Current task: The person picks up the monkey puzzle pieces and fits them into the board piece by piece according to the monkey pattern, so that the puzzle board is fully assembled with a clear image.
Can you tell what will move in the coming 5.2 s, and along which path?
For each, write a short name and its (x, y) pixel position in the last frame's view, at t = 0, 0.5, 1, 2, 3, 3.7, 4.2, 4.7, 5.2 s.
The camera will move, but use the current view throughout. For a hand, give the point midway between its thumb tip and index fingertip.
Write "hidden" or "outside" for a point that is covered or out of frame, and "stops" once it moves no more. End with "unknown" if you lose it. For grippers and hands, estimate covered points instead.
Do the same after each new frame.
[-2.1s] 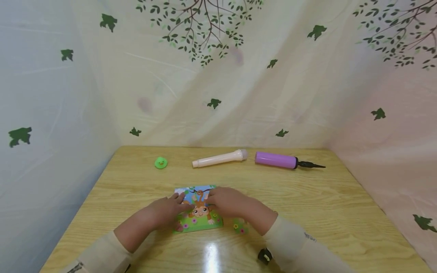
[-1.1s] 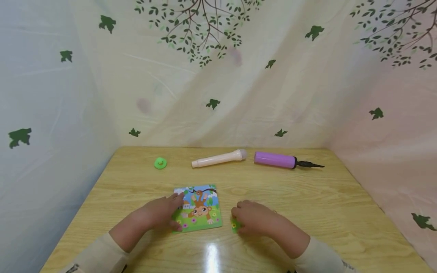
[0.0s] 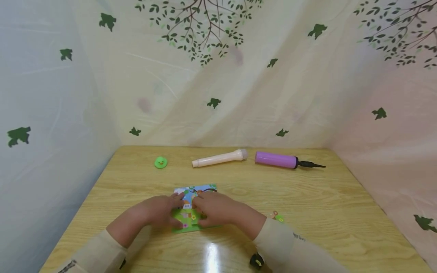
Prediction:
green puzzle piece with pink and yellow flowers: (195, 216) (186, 217) stops
puzzle piece with monkey face and pink flower: (260, 220) (260, 220) (260, 220) hidden (256, 220) (237, 220) (212, 215) (197, 216) (197, 216)
right hand: (198, 216) (188, 222) (188, 225) (201, 220) (258, 224) (240, 221) (214, 214) (199, 219) (196, 221)

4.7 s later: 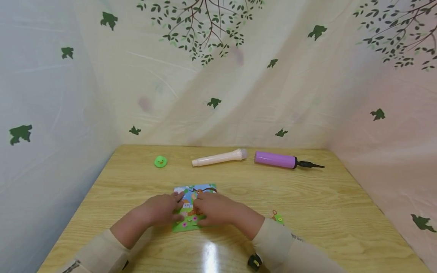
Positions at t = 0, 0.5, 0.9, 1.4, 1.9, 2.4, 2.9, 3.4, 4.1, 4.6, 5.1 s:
puzzle piece with monkey arm and yellow flower: (277, 218) (277, 218) (277, 218) (277, 218) (277, 218) (277, 218) (273, 216) (264, 214) (235, 210) (216, 213) (212, 214)
right hand: (199, 218) (196, 220) (197, 221) (198, 219) (221, 213) (259, 213) (272, 222) (263, 220) (234, 211) (215, 215) (209, 218)

